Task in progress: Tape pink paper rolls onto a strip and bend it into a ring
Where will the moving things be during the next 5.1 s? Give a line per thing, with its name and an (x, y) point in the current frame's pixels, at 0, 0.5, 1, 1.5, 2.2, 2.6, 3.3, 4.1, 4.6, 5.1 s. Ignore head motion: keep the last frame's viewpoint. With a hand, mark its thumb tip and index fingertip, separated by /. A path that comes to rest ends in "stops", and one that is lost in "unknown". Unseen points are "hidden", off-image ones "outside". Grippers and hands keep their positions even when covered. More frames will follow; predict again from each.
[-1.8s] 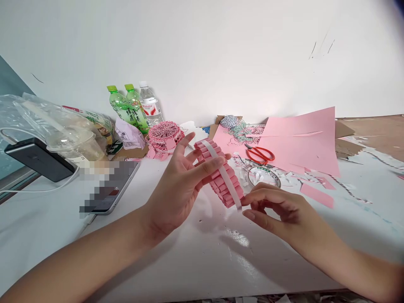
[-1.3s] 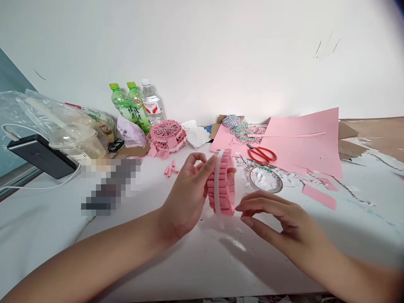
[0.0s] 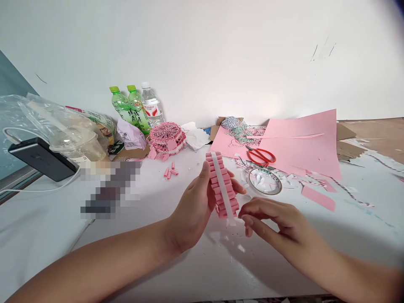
pink paper-roll ring: (222, 185) (224, 179) (219, 180) (217, 179) (221, 177) (224, 183) (223, 187) (224, 197) (231, 185) (229, 182)
left hand: (211, 158)/(238, 177) (211, 167)/(240, 171) (224, 176)/(239, 191) (211, 170)/(233, 193) (205, 164)/(242, 195) (209, 168)/(247, 197) (221, 169)/(240, 197) (227, 171)/(246, 190) (243, 184)/(259, 195) (246, 203)/(248, 196)
right hand: (243, 214)/(243, 227) (235, 228)/(242, 237) (247, 244)/(255, 250) (254, 261)/(264, 267) (237, 249)/(255, 259) (237, 235)/(249, 247) (237, 221)/(254, 237) (236, 224)/(237, 217) (244, 203)/(244, 213) (260, 190)/(251, 191)

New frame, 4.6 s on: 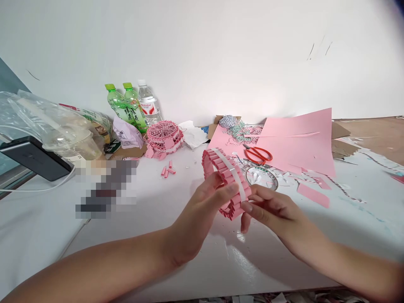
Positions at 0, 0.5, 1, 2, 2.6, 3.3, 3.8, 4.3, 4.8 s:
left hand: (238, 181)/(253, 192) (241, 200)/(244, 194) (241, 204)/(246, 208) (236, 197)/(239, 203) (248, 220)/(250, 212) (238, 203)/(240, 205) (245, 211)/(247, 212) (246, 215)/(250, 214) (241, 208)/(243, 212)
right hand: (239, 201)/(240, 211) (255, 187)/(246, 188) (243, 205)/(244, 197) (246, 203)/(239, 192) (244, 203)/(246, 204) (250, 195)/(249, 191) (243, 204)/(250, 205) (247, 202)/(255, 202) (245, 199)/(251, 198)

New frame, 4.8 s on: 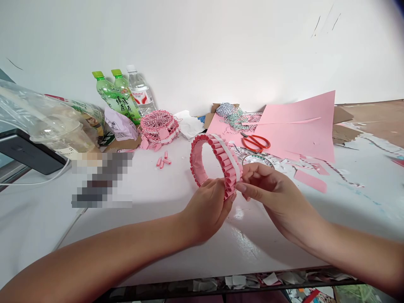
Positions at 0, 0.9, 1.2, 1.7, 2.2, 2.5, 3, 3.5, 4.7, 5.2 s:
pink paper-roll ring: (216, 167) (221, 165) (221, 164) (219, 167) (220, 169) (220, 168) (228, 162) (231, 161) (233, 165) (232, 167)
left hand: (233, 195)/(234, 198) (233, 195)/(239, 197) (233, 194)/(237, 198) (235, 196)/(238, 198) (234, 200)/(242, 200) (235, 198)/(241, 200) (232, 195)/(243, 194) (230, 194)/(250, 183) (232, 193)/(242, 188) (237, 202)/(242, 194)
right hand: (235, 184)/(241, 183) (239, 182)/(244, 184) (239, 182)/(246, 187) (239, 177)/(244, 178) (242, 180)/(248, 185) (244, 178)/(248, 182) (246, 179)/(240, 174) (248, 183)/(240, 174) (238, 187)/(228, 168) (238, 186)/(227, 169)

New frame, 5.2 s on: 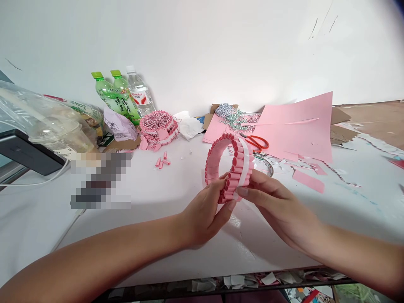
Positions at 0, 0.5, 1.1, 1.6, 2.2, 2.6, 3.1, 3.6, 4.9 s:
right hand: (235, 187)/(224, 170) (235, 187)/(223, 173) (240, 180)/(227, 169) (241, 179)/(226, 171) (243, 177)/(230, 167) (245, 172)/(232, 164) (244, 176)/(233, 167) (242, 187)/(228, 174) (246, 183)/(236, 175)

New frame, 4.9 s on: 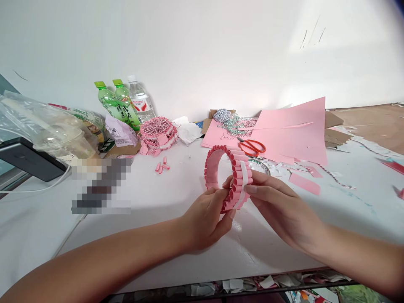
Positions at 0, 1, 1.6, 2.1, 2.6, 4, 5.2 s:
pink paper-roll ring: (228, 178) (223, 181) (222, 181) (223, 181) (223, 180) (214, 179) (202, 164)
roll of white tape: (257, 170) (257, 170) (257, 170) (257, 170) (257, 170) (257, 170) (243, 152)
left hand: (234, 211)/(240, 204) (235, 213)/(239, 209) (234, 213)/(240, 212) (235, 213)/(242, 210) (234, 212)/(243, 210) (227, 207)/(235, 201) (211, 183)/(218, 176)
right hand: (242, 187)/(232, 179) (241, 187)/(229, 189) (240, 187)/(237, 199) (246, 184)/(235, 186) (246, 185)/(235, 186) (246, 166)/(227, 171) (242, 173)/(243, 180)

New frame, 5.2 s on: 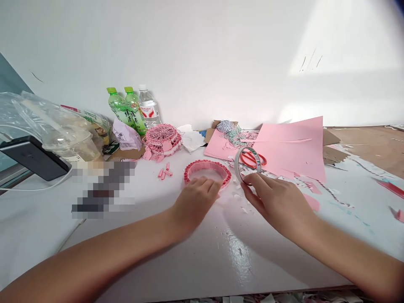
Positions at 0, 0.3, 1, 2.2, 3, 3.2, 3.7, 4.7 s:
roll of white tape: (248, 166) (222, 185) (228, 201) (223, 201) (189, 166) (185, 159) (204, 169) (199, 167)
left hand: (215, 193)/(222, 187) (214, 184)/(230, 186) (234, 235)/(246, 232) (235, 228)/(233, 228) (207, 174)/(202, 181) (204, 168)/(197, 177) (217, 185)/(211, 199) (210, 180)/(210, 179)
right hand: (246, 185)/(246, 193) (236, 201)/(228, 205) (250, 208)/(237, 201) (266, 205)/(255, 212) (285, 146)/(292, 145) (281, 145)/(285, 149) (252, 187)/(244, 186) (260, 175)/(255, 181)

